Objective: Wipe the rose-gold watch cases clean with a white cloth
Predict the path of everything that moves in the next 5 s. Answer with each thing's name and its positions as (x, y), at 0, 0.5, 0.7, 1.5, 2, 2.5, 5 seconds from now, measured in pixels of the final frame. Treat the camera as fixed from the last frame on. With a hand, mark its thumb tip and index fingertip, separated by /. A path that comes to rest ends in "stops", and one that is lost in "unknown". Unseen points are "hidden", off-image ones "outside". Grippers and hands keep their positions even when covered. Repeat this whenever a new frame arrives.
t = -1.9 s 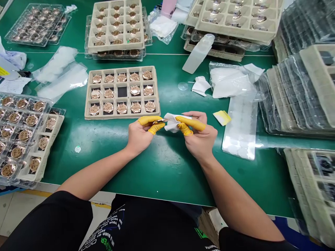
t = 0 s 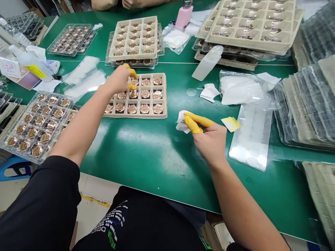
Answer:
white cloth: (183, 121) (194, 126) (183, 125) (175, 128) (180, 124) (182, 125) (197, 128)
rose-gold watch case: (121, 95) (129, 88) (171, 123) (169, 125) (166, 120) (170, 125) (123, 94)
left hand: (138, 84)/(133, 84) (140, 100)/(135, 94) (174, 129)/(173, 123) (172, 130)/(172, 125) (172, 125)/(170, 121) (173, 131)/(173, 125) unknown
right hand: (185, 122)/(184, 116) (195, 121)/(196, 117) (186, 126)/(185, 119) (178, 127)/(175, 124) (185, 126)/(180, 123) (190, 125)/(182, 123) (206, 122)/(208, 116)

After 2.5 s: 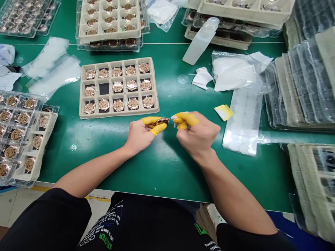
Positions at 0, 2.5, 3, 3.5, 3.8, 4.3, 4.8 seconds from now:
white cloth: (175, 120) (191, 123) (186, 122) (170, 124) (165, 124) (175, 118) (170, 118)
rose-gold watch case: (162, 121) (103, 88) stops
rose-gold watch case: (90, 91) hidden (157, 116) (160, 126) (155, 128) (162, 124) (160, 124)
right hand: (183, 119)/(175, 117) (201, 115)/(203, 108) (187, 118)/(188, 109) (173, 126)/(164, 123) (173, 127)/(163, 129) (175, 120)/(174, 117) (172, 125)/(167, 124)

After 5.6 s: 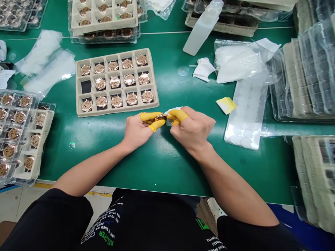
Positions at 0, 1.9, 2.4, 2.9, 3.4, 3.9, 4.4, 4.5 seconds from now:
white cloth: (171, 112) (195, 107) (194, 117) (195, 116) (164, 116) (162, 110) (162, 111) (166, 117)
rose-gold watch case: (161, 117) (84, 86) (87, 86) stops
rose-gold watch case: (141, 60) (141, 60) (141, 60) (151, 51) (159, 121) (160, 118) (158, 118) (161, 116)
left hand: (164, 123)/(162, 116) (91, 86)/(89, 84) (111, 67)/(103, 60) (153, 68)/(152, 60) (165, 124)/(167, 120) (163, 123)/(167, 120) (159, 121)/(165, 116) (160, 121)/(164, 115)
right hand: (176, 115)/(170, 117) (210, 104)/(205, 99) (192, 108)/(198, 98) (196, 113)/(197, 105) (173, 122)/(167, 116) (172, 120)/(164, 116) (170, 120)/(165, 115) (169, 119)/(165, 114)

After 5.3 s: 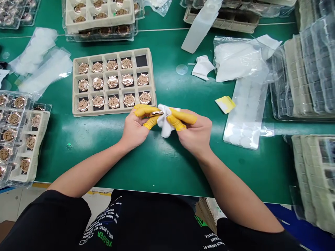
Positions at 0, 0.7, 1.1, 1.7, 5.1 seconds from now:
white cloth: (166, 120) (181, 105) (167, 125) (162, 123) hidden
rose-gold watch case: (156, 114) (157, 113) (160, 118) (159, 111) (138, 61)
rose-gold watch case: (126, 63) (126, 63) (126, 63) (126, 63) (152, 119)
right hand: (170, 117)/(168, 113) (189, 108)/(185, 106) (167, 122)/(161, 117) (166, 114)/(165, 109) unknown

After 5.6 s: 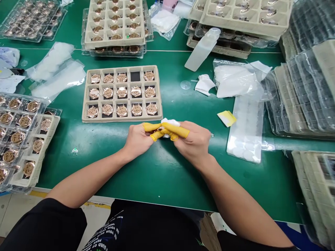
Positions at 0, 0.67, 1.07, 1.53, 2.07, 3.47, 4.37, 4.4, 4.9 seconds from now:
white cloth: (170, 126) (164, 129) (173, 120) (167, 125) (174, 119) (169, 132) (165, 138) (166, 139) (175, 118)
rose-gold watch case: (162, 129) (161, 126) (157, 120) (161, 129) (155, 120) (160, 131) (164, 131) (165, 132) (144, 88)
left hand: (162, 134)/(166, 131) (164, 132)/(165, 127) (166, 127)/(161, 121) (162, 135)/(165, 129) (163, 123)/(159, 121) (169, 133)/(159, 119) (157, 132)/(166, 129) (156, 132)/(167, 129) (147, 91)/(149, 83)
right hand: (172, 131)/(161, 127) (166, 126)/(163, 122) (179, 120)/(176, 119) (171, 129)/(163, 128) (177, 118)/(178, 112) (163, 127)/(161, 127) (164, 131)/(164, 132) (164, 133)/(164, 133) (182, 114)/(179, 120)

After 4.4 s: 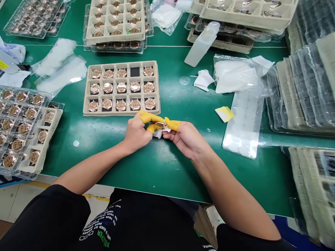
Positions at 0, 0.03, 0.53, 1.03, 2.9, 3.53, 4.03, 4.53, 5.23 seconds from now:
white cloth: (161, 132) (162, 132) (171, 112) (189, 111) (197, 118) (200, 90) (206, 30) (216, 38) (183, 127)
rose-gold watch case: (160, 124) (160, 125) (141, 83) (134, 72) (131, 71) stops
rose-gold watch case: (121, 73) (121, 73) (121, 73) (121, 73) hidden (117, 73) (153, 113) (152, 119) (160, 121)
left hand: (154, 125)/(162, 123) (153, 126)/(163, 123) (145, 86)/(147, 78) (137, 75)/(137, 66) (134, 78)/(130, 65) (131, 71)/(117, 67) (161, 117)/(154, 114) (163, 124)/(159, 119) (165, 128)/(168, 124)
right hand: (160, 125)/(161, 126) (160, 126)/(161, 127) (176, 108)/(175, 114) (196, 106)/(199, 99) (203, 123)/(207, 118) (208, 83)/(210, 82) (206, 45)/(202, 41) (197, 59)/(194, 66) (184, 121)/(187, 114)

